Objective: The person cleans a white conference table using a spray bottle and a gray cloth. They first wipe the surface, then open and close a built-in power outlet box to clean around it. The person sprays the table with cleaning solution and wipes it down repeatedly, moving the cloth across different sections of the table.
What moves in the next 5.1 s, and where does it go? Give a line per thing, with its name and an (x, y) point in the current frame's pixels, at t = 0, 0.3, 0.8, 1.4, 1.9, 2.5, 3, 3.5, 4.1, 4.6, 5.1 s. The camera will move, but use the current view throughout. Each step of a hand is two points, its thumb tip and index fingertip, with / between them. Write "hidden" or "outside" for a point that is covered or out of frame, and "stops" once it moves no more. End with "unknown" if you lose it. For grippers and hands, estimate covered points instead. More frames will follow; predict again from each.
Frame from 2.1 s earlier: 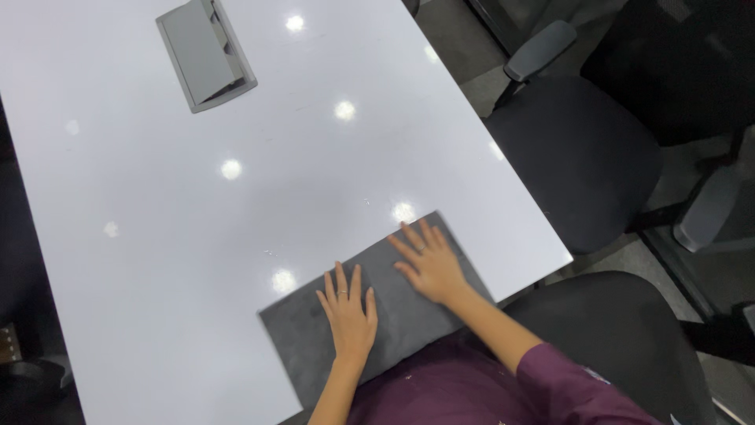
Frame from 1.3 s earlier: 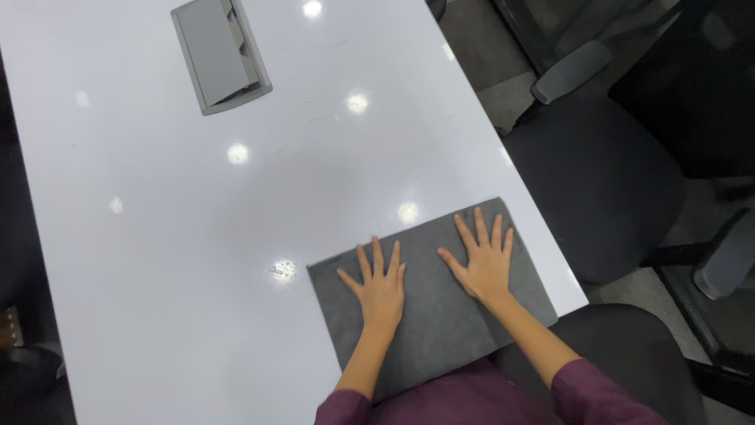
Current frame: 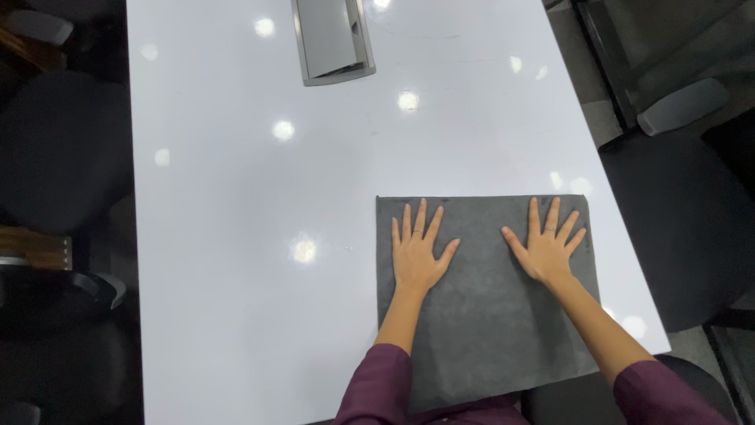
gray cloth: (486, 297) (437, 305) (357, 319) (247, 340) (223, 347) (244, 338) (332, 316) (431, 298) (543, 278) (542, 277) (461, 294)
left hand: (456, 240)/(440, 207) (411, 246)/(397, 213) (331, 254)/(318, 225) (210, 276)/(207, 251) (181, 287)/(174, 261) (212, 281)/(197, 257) (289, 266)/(272, 242) (382, 244)/(366, 218) (496, 240)/(480, 210) (509, 242)/(492, 208) (423, 254)/(407, 220)
right hand: (504, 233)/(536, 201) (457, 255)/(502, 215) (381, 279)/(433, 228) (276, 299)/(320, 237) (253, 287)/(278, 238) (280, 267)/(281, 238) (362, 253)/(358, 225) (459, 228)/(455, 203) (573, 208)/(566, 186) (573, 214)/(579, 187) (492, 237)/(508, 206)

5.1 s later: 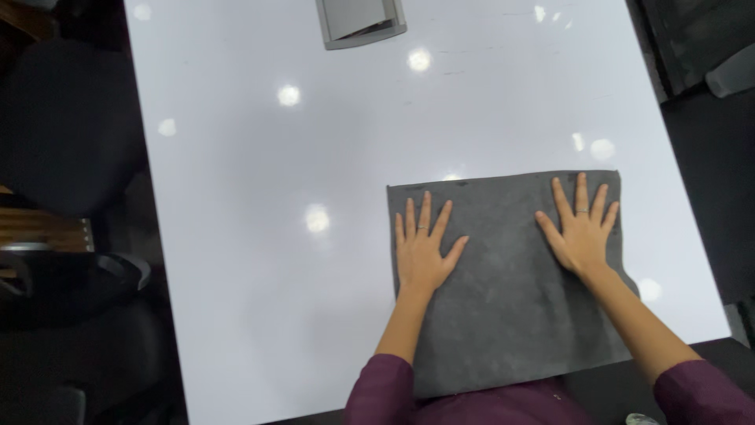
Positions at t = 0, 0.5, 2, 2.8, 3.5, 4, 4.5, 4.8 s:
gray cloth: (513, 283) (411, 305) (307, 372) (339, 318) stops
left hand: (465, 237)/(448, 201) (352, 250)/(344, 221) (260, 328)/(238, 305) (542, 323)/(530, 271) (675, 381)/(685, 325) (653, 368)/(670, 318) (582, 332)/(582, 282) (502, 298)/(485, 252)
right hand: (537, 217)/(556, 182) (431, 257)/(449, 217) (345, 329)/(343, 284) (692, 414)/(696, 395) outside outside outside outside

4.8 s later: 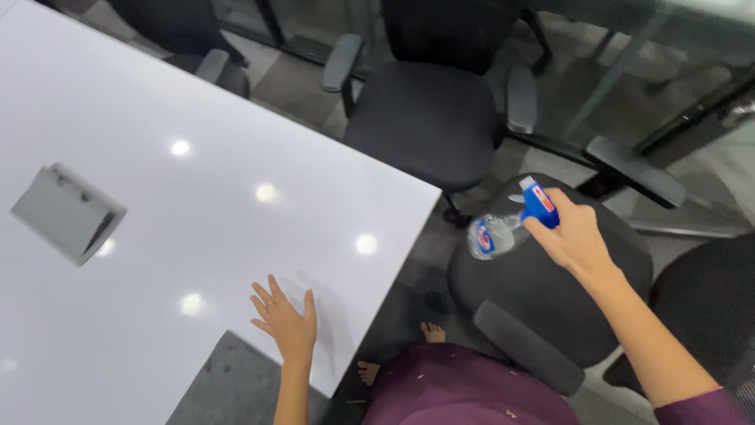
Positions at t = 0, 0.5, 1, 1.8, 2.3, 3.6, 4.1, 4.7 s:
clear spray bottle with blue trigger head: (511, 224) (356, 226) (320, 239) (319, 183) (321, 164) (291, 205) (234, 257) (158, 336)
left hand: (311, 294)/(269, 279) (256, 337)/(216, 339) (243, 343)/(218, 337) (222, 325)/(194, 332) (210, 293)/(184, 298) (193, 343)/(164, 353) (170, 408)/outside outside
right hand: (528, 220)/(538, 197) (360, 218)/(358, 181) (298, 239)/(294, 200) (299, 169)/(293, 161) (293, 152)/(294, 151) (268, 211)/(270, 209) (215, 268)/(220, 264) (144, 350)/(145, 348)

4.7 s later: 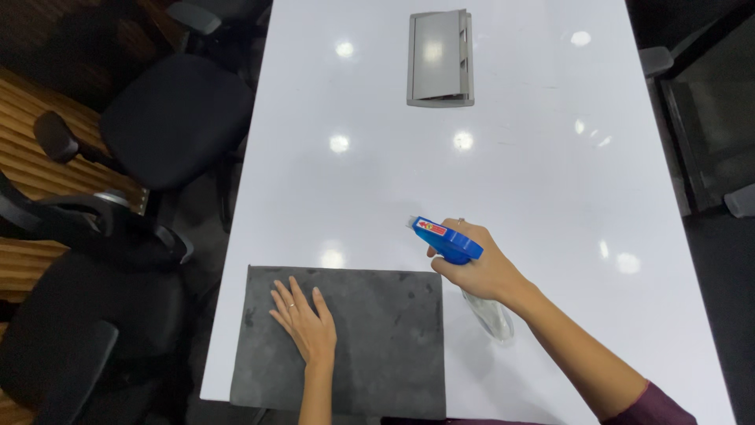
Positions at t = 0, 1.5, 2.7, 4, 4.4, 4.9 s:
gray cloth: (342, 352) (342, 352) (342, 352) (342, 352) (351, 342) (562, 341)
clear spray bottle with blue trigger head: (472, 281) outside outside outside stops
left hand: (317, 292)/(290, 279) (604, 257)/(610, 227) (593, 285)/(602, 261) (413, 258)/(407, 231) (389, 261)/(379, 238) (459, 265)/(447, 242)
right hand: (438, 263)/(436, 258) outside outside (458, 309)/(471, 297) (415, 317)/(408, 303) (630, 294)/(619, 276)

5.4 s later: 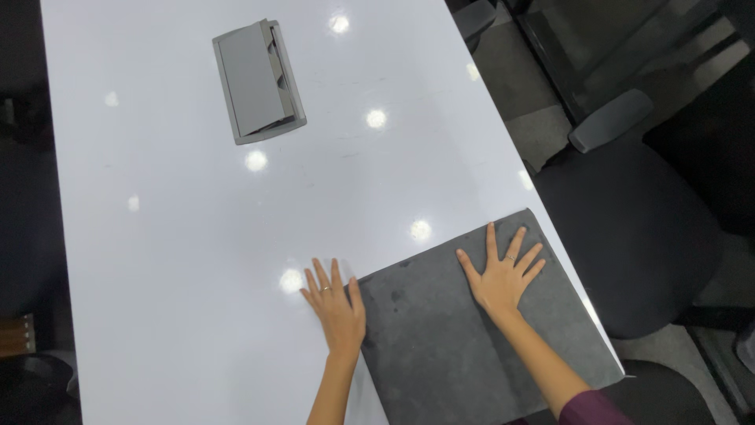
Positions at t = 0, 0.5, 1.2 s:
gray cloth: (486, 342) (490, 295) (476, 237)
left hand: (354, 280)/(334, 260) (304, 270)/(282, 254) (293, 275)/(259, 260)
right hand: (459, 254)/(493, 224) (464, 202)/(479, 174) (422, 164)/(418, 135)

